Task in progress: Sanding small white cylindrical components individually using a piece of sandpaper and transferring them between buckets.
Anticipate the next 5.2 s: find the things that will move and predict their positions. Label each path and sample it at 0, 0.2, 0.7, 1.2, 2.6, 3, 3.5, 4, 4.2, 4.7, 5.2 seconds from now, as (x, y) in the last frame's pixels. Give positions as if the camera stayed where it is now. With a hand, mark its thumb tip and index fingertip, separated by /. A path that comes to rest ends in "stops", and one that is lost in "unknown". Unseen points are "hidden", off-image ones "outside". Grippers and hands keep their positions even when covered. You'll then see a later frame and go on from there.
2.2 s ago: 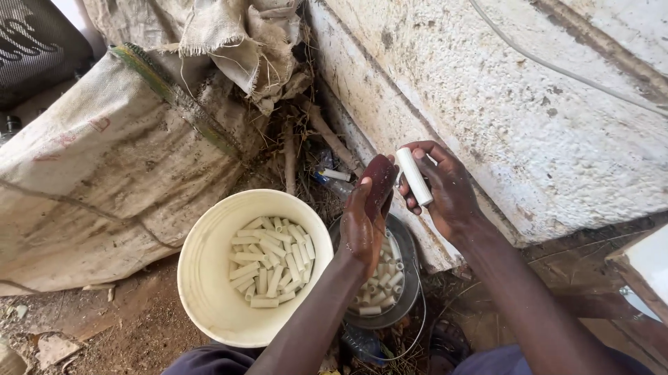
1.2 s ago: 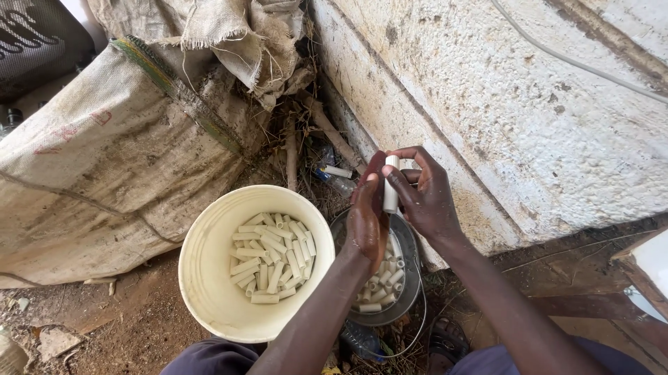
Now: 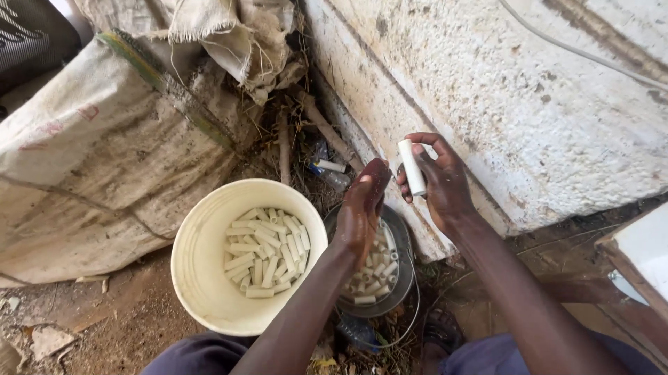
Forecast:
small white tube: (411, 168) (385, 224) (376, 233) (368, 240) (398, 198) (408, 191) (412, 189) (403, 186) (396, 189) stops
dark red sandpaper: (375, 180) (364, 236) hidden hidden (362, 209) (367, 203) (378, 196) (362, 189) (361, 186) (362, 187) (366, 216)
left hand: (368, 180)/(378, 174) (381, 247)/(366, 227) (363, 270)/(349, 261) (364, 248)/(360, 242) (381, 221)/(374, 218) (392, 191)/(381, 199) (362, 191)/(374, 182) (347, 184)/(361, 177) (344, 188)/(360, 180) (344, 189)/(359, 185) (354, 213)/(353, 211)
right hand: (416, 144)/(409, 137) (380, 224)/(383, 215) (367, 265)/(373, 252) (360, 249)/(360, 242) (400, 209)/(390, 183) (389, 193)/(388, 188) (392, 188)/(395, 182) (394, 184)/(391, 182) (395, 187)/(391, 189) (395, 185)/(382, 187) (394, 192)/(397, 186)

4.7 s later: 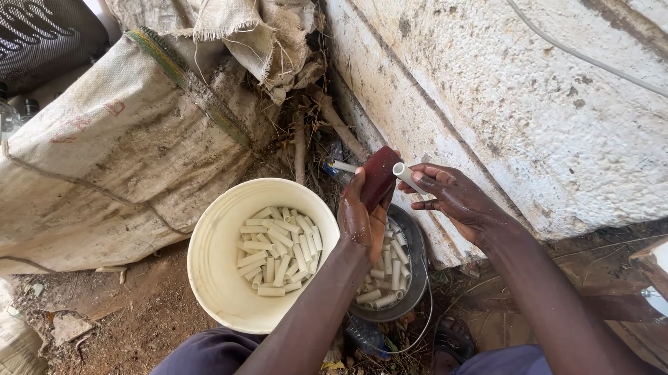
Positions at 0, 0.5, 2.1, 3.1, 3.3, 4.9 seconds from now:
small white tube: (411, 179) (411, 179) hidden (395, 247) (404, 208) (424, 176)
dark red sandpaper: (378, 175) (380, 206) (368, 206) (369, 199) hidden (383, 172)
left hand: (360, 176)/(374, 173) (368, 202)/(367, 201) (373, 207)/(368, 208) (375, 207)/(370, 210) (365, 212)/(367, 213) (370, 182)/(371, 183)
right hand: (410, 172)/(397, 176) (409, 180)/(412, 176) (379, 242)/(377, 241) (397, 239)/(384, 242) (408, 201)/(384, 214) (412, 172)/(414, 164)

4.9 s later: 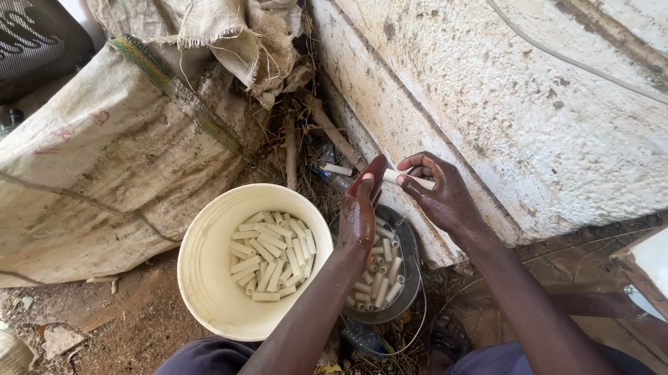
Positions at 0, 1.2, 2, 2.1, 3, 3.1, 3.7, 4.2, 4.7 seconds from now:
small white tube: (409, 180) (412, 164) (429, 161) (422, 164) (388, 183) (400, 171) (396, 184) (407, 161) (414, 165)
dark red sandpaper: (372, 175) (383, 190) (372, 183) (371, 180) (372, 177) (375, 188) (377, 178) (379, 182) (368, 180)
left hand: (358, 186)/(360, 186) (371, 176)/(382, 171) (351, 180)/(361, 176) (349, 177)/(360, 175) (364, 164)/(382, 159) (365, 171)/(381, 164) (360, 169)/(376, 167) (363, 170)/(379, 163) (349, 179)/(364, 174)
right hand: (397, 176)/(400, 168) (390, 165)/(393, 189) (431, 148)/(427, 164) (432, 148)/(425, 161) (381, 174)/(380, 182) (387, 169)/(391, 182) (402, 149)/(409, 165) (389, 165)/(393, 174) (421, 152)/(413, 162)

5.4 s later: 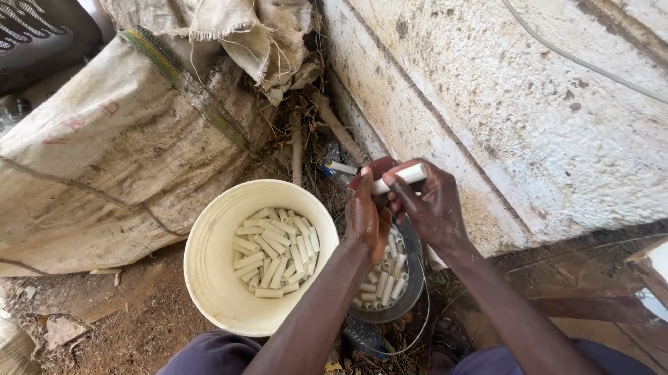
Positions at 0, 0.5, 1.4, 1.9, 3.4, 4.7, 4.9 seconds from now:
small white tube: (400, 178) (403, 180) (417, 163) (398, 183) (406, 178) (418, 169) (406, 173)
dark red sandpaper: (379, 175) (384, 173) (377, 165) (381, 170) (370, 164) (372, 162) (370, 157)
left hand: (368, 169)/(388, 174) (370, 169)/(389, 169) (366, 161)/(381, 152) (361, 166)/(389, 165) (351, 156)/(367, 152) (353, 156)/(359, 157) (348, 155)/(359, 154)
right hand: (397, 170)/(400, 171) (414, 151)/(418, 157) (414, 154)/(416, 157) (397, 171)/(403, 170) (407, 172)/(398, 188) (423, 161)/(405, 176) (411, 169)/(392, 176)

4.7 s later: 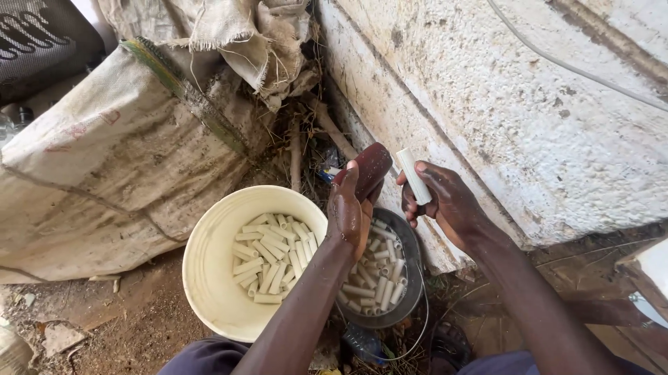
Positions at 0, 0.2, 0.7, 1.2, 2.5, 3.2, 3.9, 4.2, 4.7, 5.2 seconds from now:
small white tube: (413, 176) (402, 180) (401, 186) (395, 200) (399, 180) (398, 181) (407, 171) (402, 176) (388, 190) (423, 163)
dark red sandpaper: (368, 169) (366, 164) (367, 163) (382, 175) (365, 173) (364, 171) (368, 170) stops
left hand: (350, 163)/(355, 164) (345, 163)/(355, 161) (353, 166)/(358, 164) (367, 176)/(366, 177) (344, 166)/(363, 166) (343, 164)/(363, 160) (347, 165)/(359, 160) (348, 161)/(366, 154) (363, 165)/(366, 162) (353, 167)/(366, 161)
right hand: (418, 168)/(401, 183) (407, 176)/(388, 182) (394, 185)/(392, 179) (390, 197)/(382, 199) (392, 200)/(393, 183) (408, 179)/(399, 191) (411, 173)/(407, 180) (402, 177)/(390, 179) (398, 190)/(393, 171) (418, 161)/(416, 156)

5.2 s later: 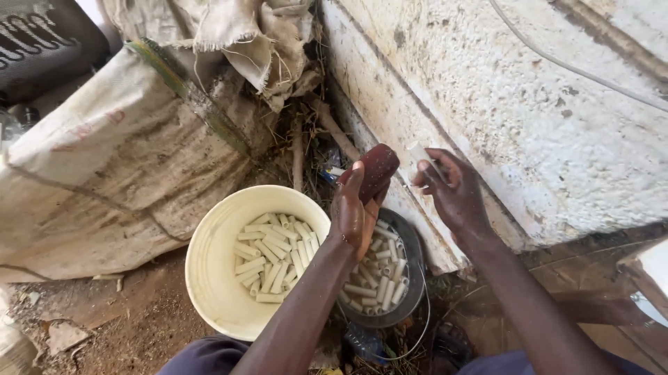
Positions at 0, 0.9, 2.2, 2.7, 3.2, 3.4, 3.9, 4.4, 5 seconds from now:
small white tube: (426, 162) (408, 167) (381, 191) (412, 166) (395, 177) (389, 185) (427, 170) (402, 195) (394, 209)
dark red sandpaper: (375, 170) (376, 179) (367, 178) (369, 182) (360, 179) (362, 175) (365, 176) (367, 173) (375, 180)
left hand: (356, 166)/(368, 160) (358, 172)/(374, 172) (346, 167)/(376, 165) (345, 169)/(371, 164) (334, 170)/(359, 169) (336, 171)/(361, 168) (337, 171)/(360, 163) (348, 169)/(368, 172) (362, 170)/(367, 177)
right hand: (420, 161)/(419, 155) (401, 165)/(409, 161) (376, 184)/(371, 184) (408, 159)/(406, 165) (384, 177)/(391, 169) (378, 190)/(385, 181) (406, 171)/(412, 159) (400, 184)/(392, 195) (395, 188)/(396, 186)

